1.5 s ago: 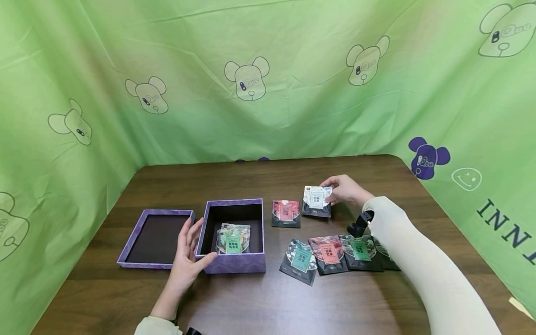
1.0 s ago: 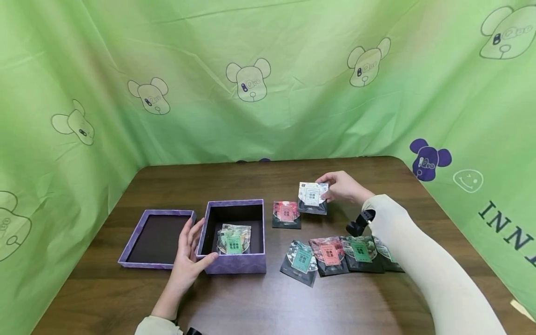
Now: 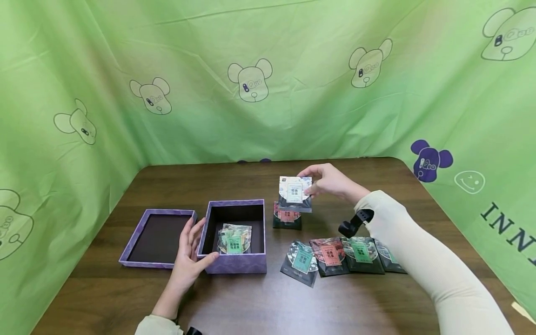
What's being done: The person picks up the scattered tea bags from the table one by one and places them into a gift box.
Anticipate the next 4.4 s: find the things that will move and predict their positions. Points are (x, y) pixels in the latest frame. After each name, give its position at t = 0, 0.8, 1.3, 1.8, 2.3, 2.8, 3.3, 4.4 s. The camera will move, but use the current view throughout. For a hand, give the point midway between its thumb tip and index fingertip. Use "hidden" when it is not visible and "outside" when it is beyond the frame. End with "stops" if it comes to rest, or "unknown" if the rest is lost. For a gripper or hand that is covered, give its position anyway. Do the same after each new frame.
white and black tea bag: (295, 194) (269, 204) (251, 214) (236, 223) (230, 234) (227, 245) stops
right hand: (316, 186) (290, 194) (271, 204) (257, 213) (251, 222) (252, 221) (260, 203) (300, 193)

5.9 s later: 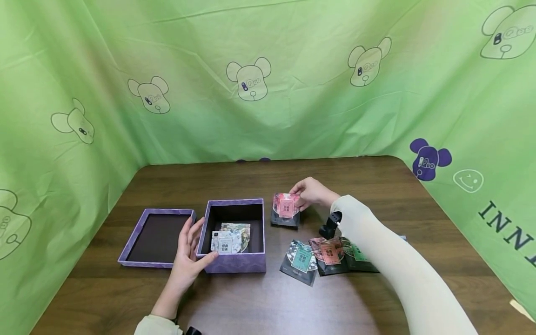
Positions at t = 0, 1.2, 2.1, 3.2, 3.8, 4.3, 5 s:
pink and black tea bag: (286, 209) (277, 191) (246, 216) (232, 240) (242, 243) stops
right hand: (308, 201) (300, 182) (268, 205) (251, 227) (252, 216) (263, 208) (305, 217)

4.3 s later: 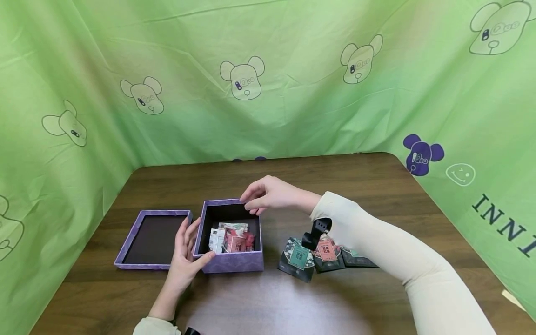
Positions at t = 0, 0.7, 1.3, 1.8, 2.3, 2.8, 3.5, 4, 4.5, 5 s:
blue-gray tea bag with green label: (388, 251) (388, 251) (388, 251) (388, 251) (388, 251) (391, 248) (393, 238) (395, 231) (386, 218) (356, 206)
right hand: (259, 206) (301, 214) (345, 217) (380, 224) (411, 224) (414, 237) unknown

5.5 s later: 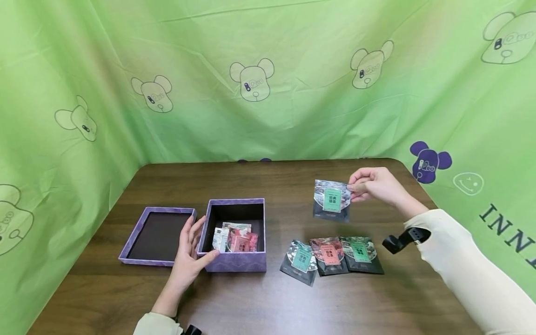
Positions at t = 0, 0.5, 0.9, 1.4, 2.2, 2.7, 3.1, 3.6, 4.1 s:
blue-gray tea bag with green label: (332, 200) (298, 199) (276, 204) (251, 216) (233, 239) (237, 244) (248, 242) stops
right hand: (362, 188) (328, 185) (305, 189) (281, 202) (261, 226) (262, 230) (275, 213) (304, 214) (335, 218)

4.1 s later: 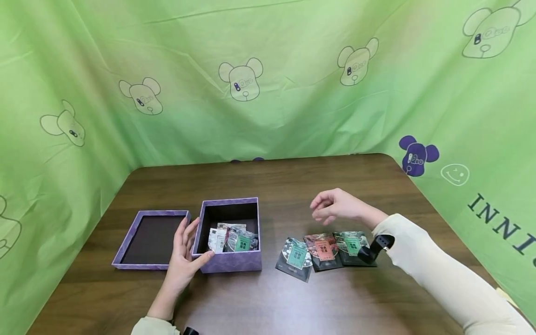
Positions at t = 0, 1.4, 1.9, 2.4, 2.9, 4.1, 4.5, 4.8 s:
dark green tea bag with green label: (354, 248) (355, 247) (356, 246) (356, 241) (352, 229) (295, 206) (272, 205) (253, 207)
right hand: (328, 214) (368, 244) (370, 237) (373, 231) (369, 219) (314, 194) (292, 194) (275, 195)

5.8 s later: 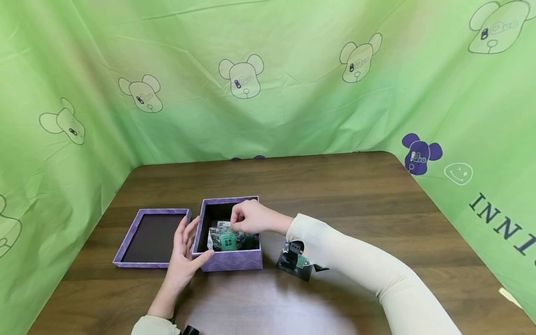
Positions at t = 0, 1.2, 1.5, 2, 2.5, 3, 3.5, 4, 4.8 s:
red tea bag with salmon label: (320, 267) (320, 267) (320, 267) (320, 267) (324, 251) (327, 251) (327, 245) (314, 232) (275, 217)
right hand: (247, 228) (299, 212) (313, 214) (330, 234) (338, 245) (342, 240) (347, 227) (337, 211) (300, 193)

